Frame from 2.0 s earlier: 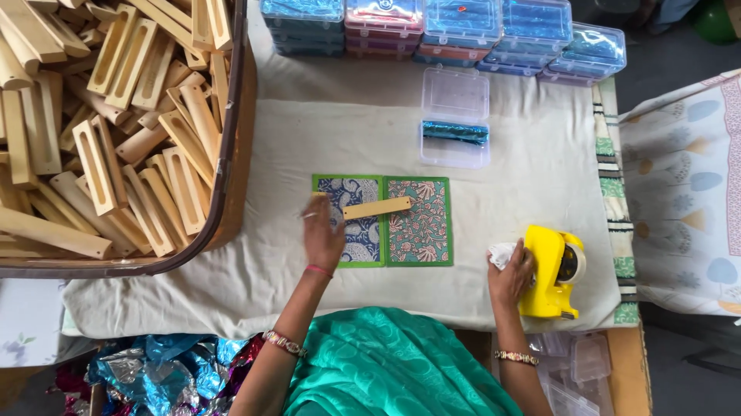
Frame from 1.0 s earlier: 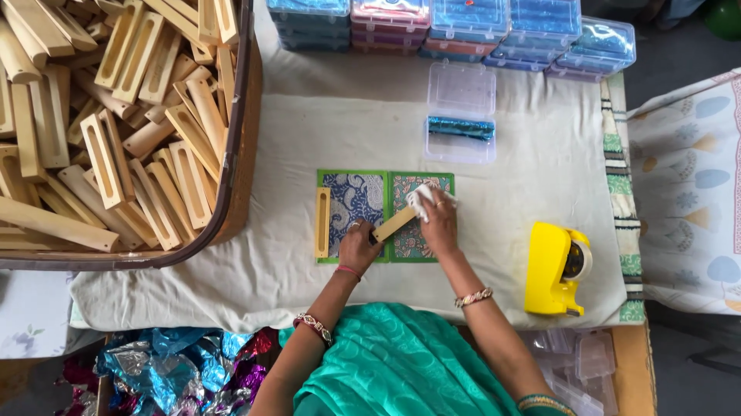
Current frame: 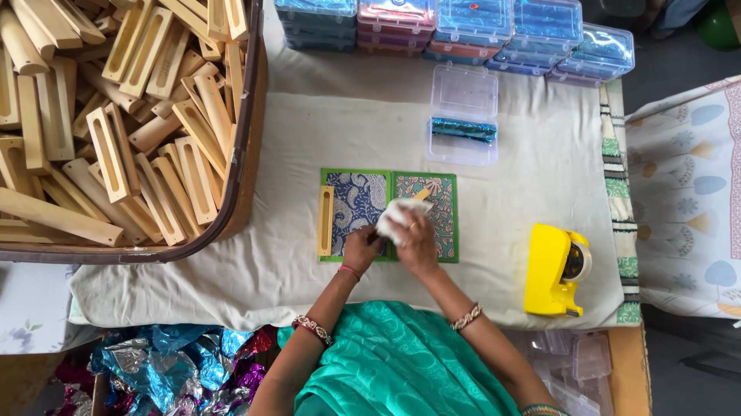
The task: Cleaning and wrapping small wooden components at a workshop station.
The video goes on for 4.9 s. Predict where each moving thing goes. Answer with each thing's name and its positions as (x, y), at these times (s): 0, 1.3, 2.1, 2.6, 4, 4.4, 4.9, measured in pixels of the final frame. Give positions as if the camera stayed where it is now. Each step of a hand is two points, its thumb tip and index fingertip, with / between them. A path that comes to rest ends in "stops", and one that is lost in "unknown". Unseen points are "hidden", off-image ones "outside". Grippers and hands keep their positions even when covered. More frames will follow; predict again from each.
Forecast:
white wiping cloth: (399, 217) (392, 218) (389, 215) (391, 212) (396, 205) (432, 194) (392, 235)
slotted wooden block: (404, 213) (397, 210) (394, 204) (393, 201) (387, 209) (403, 224) (388, 211)
left hand: (384, 242)/(381, 229) (375, 235)/(374, 216) (377, 235)/(376, 227) (367, 216)/(376, 231) (377, 224)/(379, 232) (385, 234)/(394, 246) (379, 218)/(392, 226)
right hand: (399, 235)/(388, 217) (387, 234)/(381, 221) (387, 233)/(373, 217) (384, 231)/(375, 211) (399, 225)/(390, 202) (430, 194)/(427, 180) (395, 246)/(390, 224)

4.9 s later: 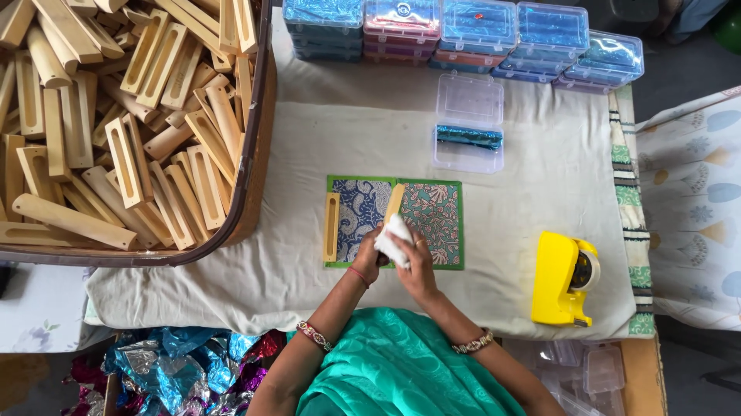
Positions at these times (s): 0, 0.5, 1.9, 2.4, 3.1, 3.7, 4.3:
white wiping cloth: (394, 240) (433, 206) (395, 239) (431, 207) (405, 237) (404, 249) (427, 213)
slotted wooden block: (390, 216) (406, 234) (391, 217) (404, 233) (397, 211) (393, 218) (408, 247)
left hand: (382, 223)/(394, 231) (392, 227)/(405, 250) (368, 216)/(393, 223) (393, 228)/(403, 241) (391, 219)/(400, 225) (387, 219)/(399, 230) (405, 238)/(414, 257)
right hand: (397, 251)/(392, 229) (435, 204)/(433, 193) (395, 254)/(389, 234) (433, 200)/(429, 192) (406, 248)/(409, 233) (403, 257)/(399, 235) (427, 206)/(426, 201)

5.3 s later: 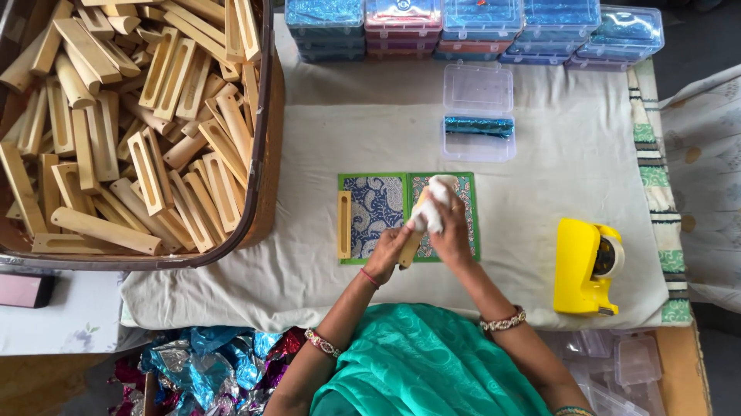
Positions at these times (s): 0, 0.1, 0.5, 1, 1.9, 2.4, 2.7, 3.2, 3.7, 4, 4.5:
white wiping cloth: (432, 205) (429, 203) (430, 208) (415, 254) (418, 217) (404, 249) (418, 212) (425, 216) (430, 216) (429, 226) (432, 223)
slotted wooden block: (416, 231) (414, 243) (409, 228) (393, 221) (398, 234) (396, 227) (403, 243) (411, 253) (410, 248) (412, 249) (404, 234)
left hand: (406, 221)/(416, 244) (409, 229)/(417, 251) (398, 221)/(410, 233) (392, 218)/(401, 222) (392, 224)/(402, 244) (380, 216)/(404, 227) (393, 224)/(409, 240) (411, 230)/(411, 248) (408, 226)/(422, 247) (407, 228)/(419, 244) (400, 218)/(415, 235)
right hand: (427, 219)/(424, 195) (434, 203)/(437, 182) (433, 208)/(441, 190) (413, 272)/(410, 241) (413, 229)/(407, 223) (409, 263)/(405, 238) (415, 223)/(417, 200) (429, 219)/(432, 209) (430, 223)/(436, 207) (429, 234)/(435, 213) (434, 238)/(442, 217)

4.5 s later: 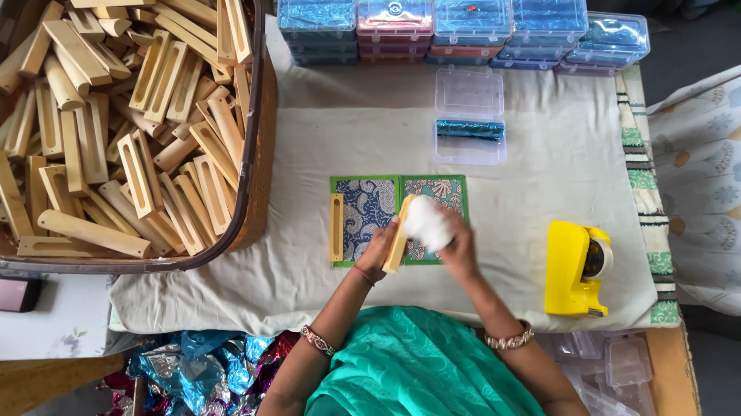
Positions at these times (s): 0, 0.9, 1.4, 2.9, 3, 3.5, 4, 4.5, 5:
white wiping cloth: (427, 223) (442, 198) (401, 257) (435, 231) (408, 216) (391, 231) (398, 203) (369, 227) (370, 233)
slotted wooden block: (401, 233) (417, 232) (401, 221) (441, 206) stops
slotted wooden block: (336, 228) (336, 228) (336, 228) (379, 216) stops
left hand: (396, 218)/(411, 234) (400, 226)/(412, 245) (379, 217)/(398, 229) (369, 243)/(358, 229) (370, 247)/(359, 231) (366, 249)/(359, 235) stops
right hand: (430, 238)/(437, 217) (444, 200)/(444, 193) (398, 281)/(390, 262) (433, 242)/(435, 218) (409, 226)/(403, 203) (373, 249)/(363, 233) (391, 230)/(378, 218) (373, 248)/(356, 231) (372, 254)/(357, 241)

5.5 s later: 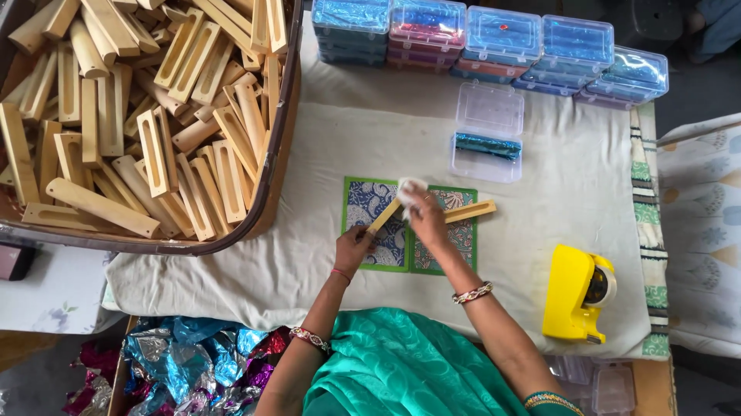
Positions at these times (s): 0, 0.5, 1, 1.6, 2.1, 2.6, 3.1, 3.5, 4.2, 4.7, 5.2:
white wiping cloth: (411, 193) (390, 204) (376, 213) (394, 193) (406, 191) (412, 204) (374, 244) (399, 191) (389, 221) (395, 206) (396, 203)
left hand: (375, 232)/(372, 227) (374, 235)/(372, 230) (351, 216)/(368, 230) (362, 220)/(367, 232) (368, 235)/(369, 250) (372, 234)/(377, 254) (367, 228)/(378, 236) (376, 226)/(384, 240) (364, 221)/(376, 238) stops
right hand: (409, 206)/(403, 188) (393, 227)/(377, 212) (377, 240)/(363, 222) (390, 215)/(382, 194) (397, 196)/(401, 170) (403, 204)/(406, 188) (374, 262)/(367, 242) (397, 205)/(392, 188) (393, 239)/(382, 235) (395, 217)/(390, 214) (396, 216)/(387, 213)

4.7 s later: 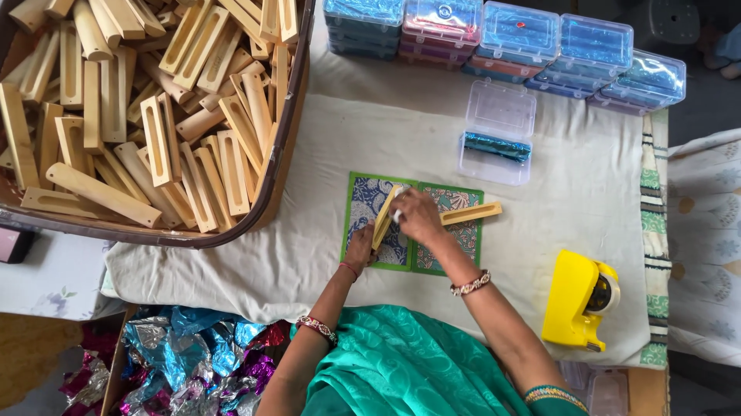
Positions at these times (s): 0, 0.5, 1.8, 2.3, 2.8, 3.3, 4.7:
white wiping cloth: (399, 206) (400, 202) (382, 225) (414, 204) (422, 207) (402, 247) (431, 208)
slotted wooden block: (386, 216) (384, 216) (388, 211) (391, 220) (402, 227) (395, 206) (404, 227)
left hand: (371, 218)/(381, 238) (369, 218)/(380, 238) (357, 211)/(377, 231) (377, 224)/(385, 241) (394, 225)/(402, 236) (381, 217)/(392, 226) (389, 231)/(409, 238)
right hand: (400, 216)/(394, 213) (400, 215)/(392, 212) (387, 249)/(372, 235) (403, 199)/(404, 175) (418, 204)/(426, 189) (390, 256)/(389, 235) (433, 205)/(430, 182)

